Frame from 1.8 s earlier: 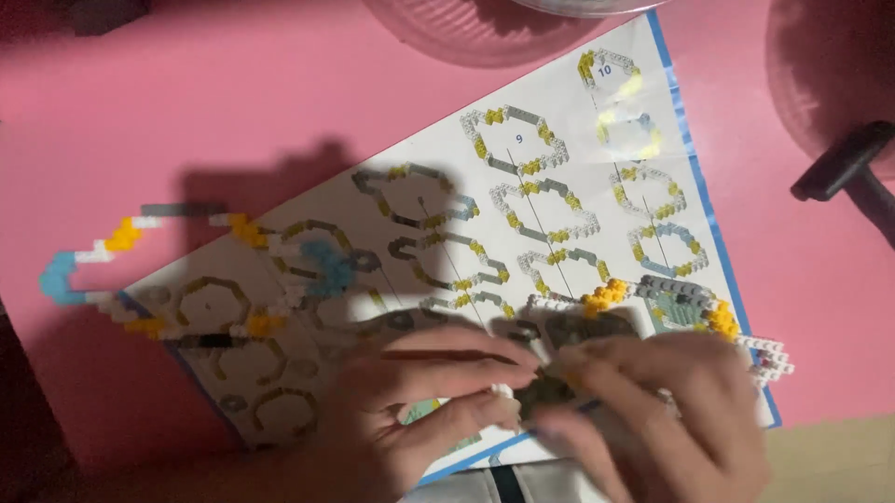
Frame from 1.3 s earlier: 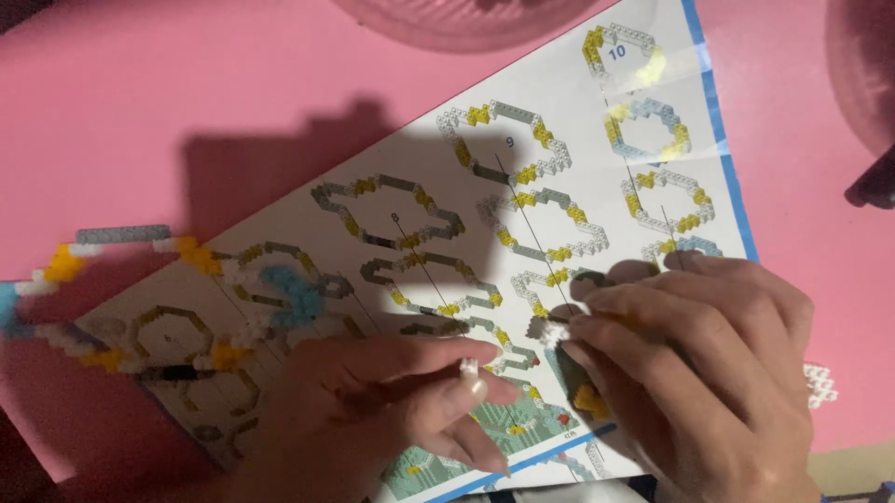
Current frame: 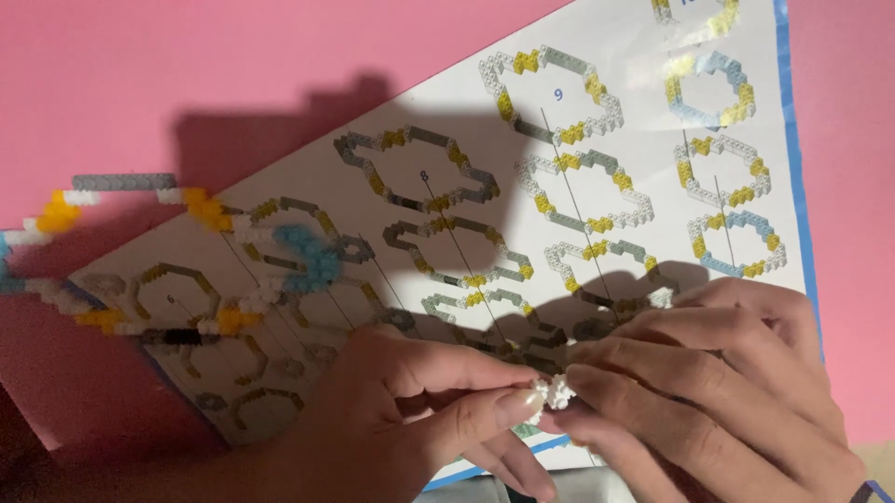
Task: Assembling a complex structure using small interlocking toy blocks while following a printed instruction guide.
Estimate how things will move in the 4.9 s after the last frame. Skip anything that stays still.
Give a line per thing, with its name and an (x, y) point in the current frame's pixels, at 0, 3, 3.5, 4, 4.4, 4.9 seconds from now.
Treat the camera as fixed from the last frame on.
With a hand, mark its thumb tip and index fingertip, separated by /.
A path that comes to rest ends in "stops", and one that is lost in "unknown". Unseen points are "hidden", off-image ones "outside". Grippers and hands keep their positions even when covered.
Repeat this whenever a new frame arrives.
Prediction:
open ring of white, yellow and grey blocks: (671, 377) (731, 351) stops
left hand: (530, 401)/(559, 399) (471, 404)/(502, 358) (472, 402)/(499, 353) (504, 414)/(502, 382) outside (513, 457)/(504, 431)

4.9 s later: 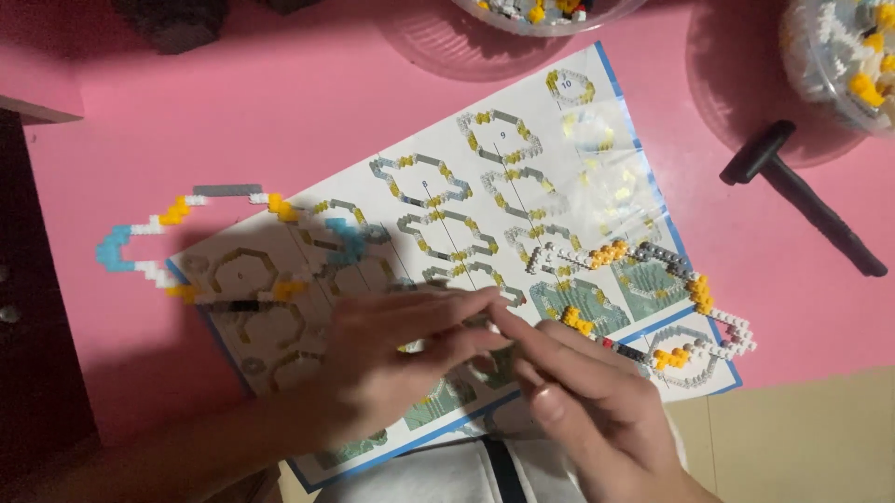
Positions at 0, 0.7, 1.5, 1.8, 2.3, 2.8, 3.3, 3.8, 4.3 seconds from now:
open ring of white, yellow and grey blocks: (639, 303) (639, 303) (639, 294) (632, 298) (614, 325) (612, 329) (607, 336) (605, 331) (598, 329)
tiny white block: (498, 326) (500, 341) (507, 302) (501, 304) (506, 326) (504, 324) (501, 321) (499, 315) (497, 314)
left hand: (492, 350)/(481, 297) (508, 364)/(500, 360) (494, 311)/(511, 301) (492, 310)/(507, 305) (496, 329)/(499, 338) (492, 322)/(500, 336) (488, 318)/(501, 332) (489, 314)/(494, 333) (491, 313)/(500, 323)
right hand: (529, 395)/(497, 307) (511, 378)/(519, 345) (529, 279)/(550, 243) (531, 315)/(553, 270) (505, 354)/(528, 303) (508, 356)/(531, 308) (501, 349)/(525, 321) (495, 340)/(519, 326) (486, 330)/(510, 314)

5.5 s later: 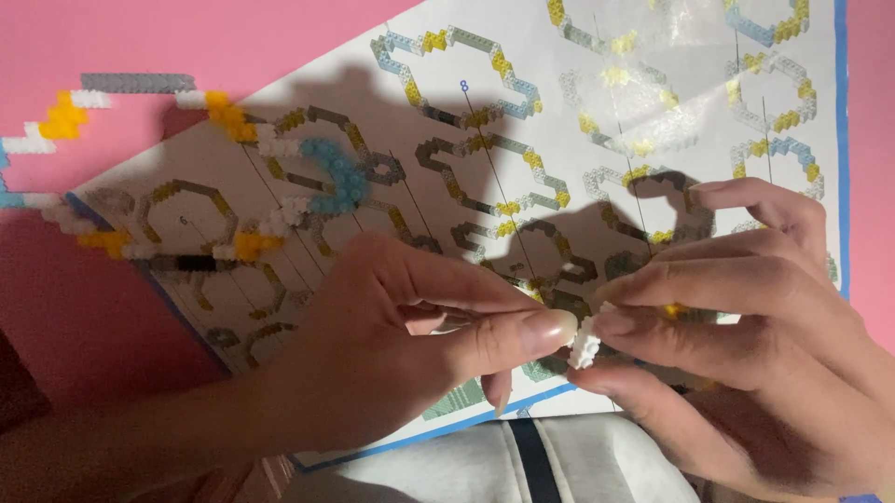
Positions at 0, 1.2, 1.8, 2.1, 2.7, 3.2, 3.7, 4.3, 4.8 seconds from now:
open ring of white, yellow and grey blocks: (702, 338) (699, 343) (696, 341) (693, 342) (685, 338) (695, 334) (761, 337) (727, 324) (739, 330)
left hand: (557, 324)/(574, 346) (558, 336)/(567, 354) (558, 333)/(567, 349) (556, 332)/(562, 355) (554, 326)/(552, 356) (553, 316)/(555, 361) (564, 349)/(572, 353) (560, 335)/(520, 309) (575, 321)/(549, 299)
right hand: (575, 372)/(612, 334) (570, 376)/(608, 343) (564, 367)/(603, 339) (562, 371)/(598, 340) (552, 359)/(582, 328) (548, 357)/(595, 339) (554, 350)/(608, 328) (751, 335)/(831, 320) (893, 348)/(878, 301)

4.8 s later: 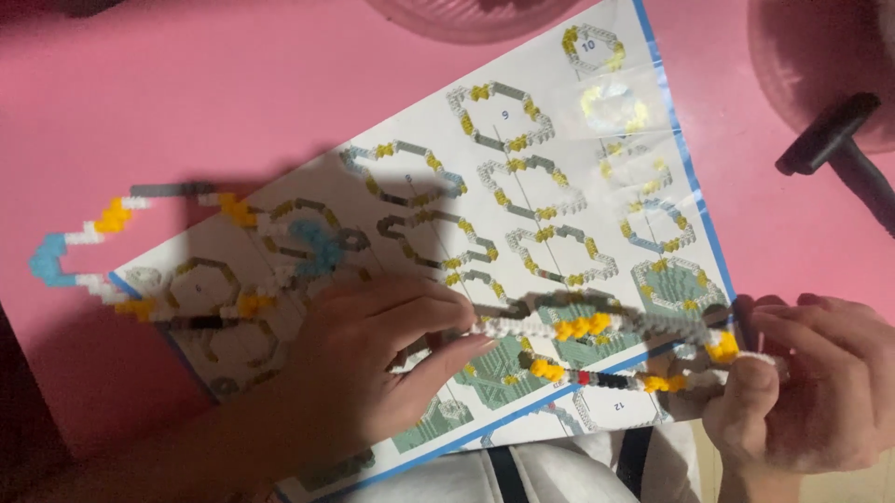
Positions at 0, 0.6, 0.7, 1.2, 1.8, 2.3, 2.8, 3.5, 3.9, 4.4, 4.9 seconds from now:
open ring of white, yellow and grey blocks: (629, 352) (610, 344) (607, 343) (609, 339) (610, 343) (611, 353) (614, 349) (617, 356) (620, 374) (612, 341) (616, 350)
left hand: (494, 352)/(467, 335) (517, 358)/(475, 303) (517, 358)/(487, 304) (512, 347)/(489, 289) (504, 332)/(489, 287) (519, 369)/(492, 313) (510, 349)/(480, 294) (512, 336)/(487, 298) (511, 345)/(496, 312) (510, 330)/(495, 265) (503, 360)/(492, 309)
right hand: (757, 359)/(756, 323) (753, 328)/(734, 350) (761, 330)/(739, 357) (749, 331)/(736, 356) (745, 339)/(738, 352) (760, 340)/(742, 357) (768, 343)/(756, 354) (778, 359)/(743, 374) (782, 365)/(750, 368) (772, 327)/(730, 361) outside

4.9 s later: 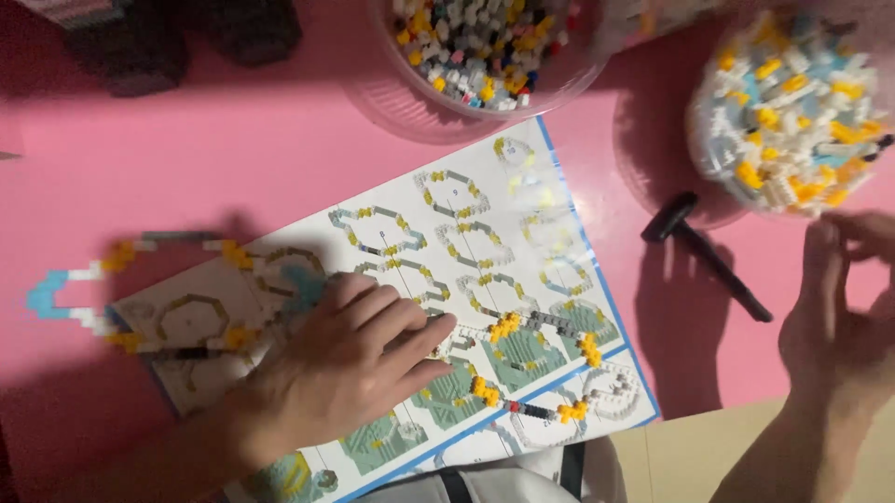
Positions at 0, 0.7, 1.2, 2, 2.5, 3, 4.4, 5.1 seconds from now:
small white brick: hidden hidden hidden hidden hidden hidden (787, 144) (597, 272)
left hand: (452, 370)/(444, 327) (450, 367)/(443, 341) (454, 368)/(447, 342) (455, 370)/(452, 341) (451, 370)/(452, 338) (448, 371)/(452, 335) (447, 373)/(449, 339) (434, 376)/(439, 343)
right hand: (811, 219)/(817, 214) (789, 133)/(791, 133) (836, 168)/(836, 157) (730, 150)/(738, 143) (828, 143)/(842, 134) (729, 164)/(744, 161) (814, 153)/(814, 149) (469, 416)/(470, 376)

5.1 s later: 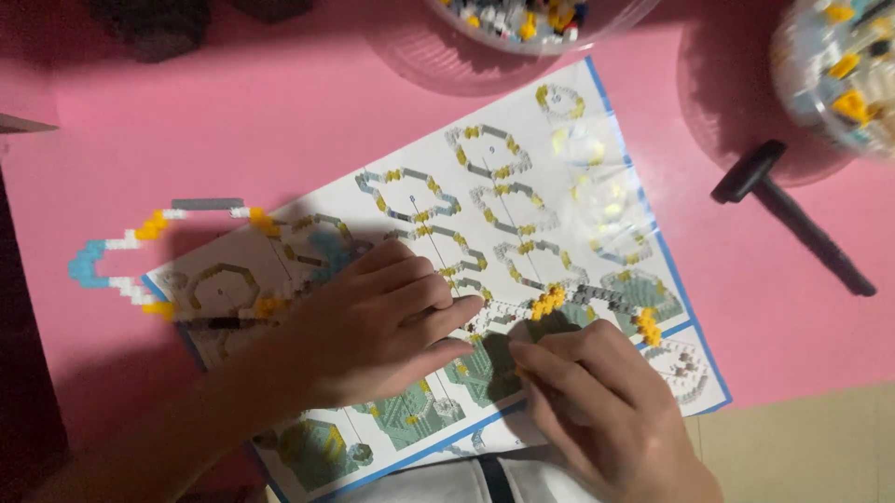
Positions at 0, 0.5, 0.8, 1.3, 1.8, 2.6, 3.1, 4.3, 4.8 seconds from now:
small white brick: (669, 225) (484, 344) (489, 339) (486, 339) (483, 342) (493, 335) (490, 333) stops
left hand: (473, 345)/(478, 309) (479, 322)/(476, 294) (473, 311)/(474, 292) (463, 308)/(471, 292) (461, 316)/(476, 300) (459, 309)/(474, 301) (460, 309)/(473, 302) (462, 310)/(475, 299) (467, 314)/(463, 318)
right hand: (513, 390)/(514, 346) (473, 364)/(500, 331) (478, 351)/(499, 332) (477, 350)/(493, 331) (477, 357)/(492, 333) (491, 346)/(498, 326) (489, 344)/(496, 327) (492, 333)/(497, 320) (487, 325)/(507, 341)

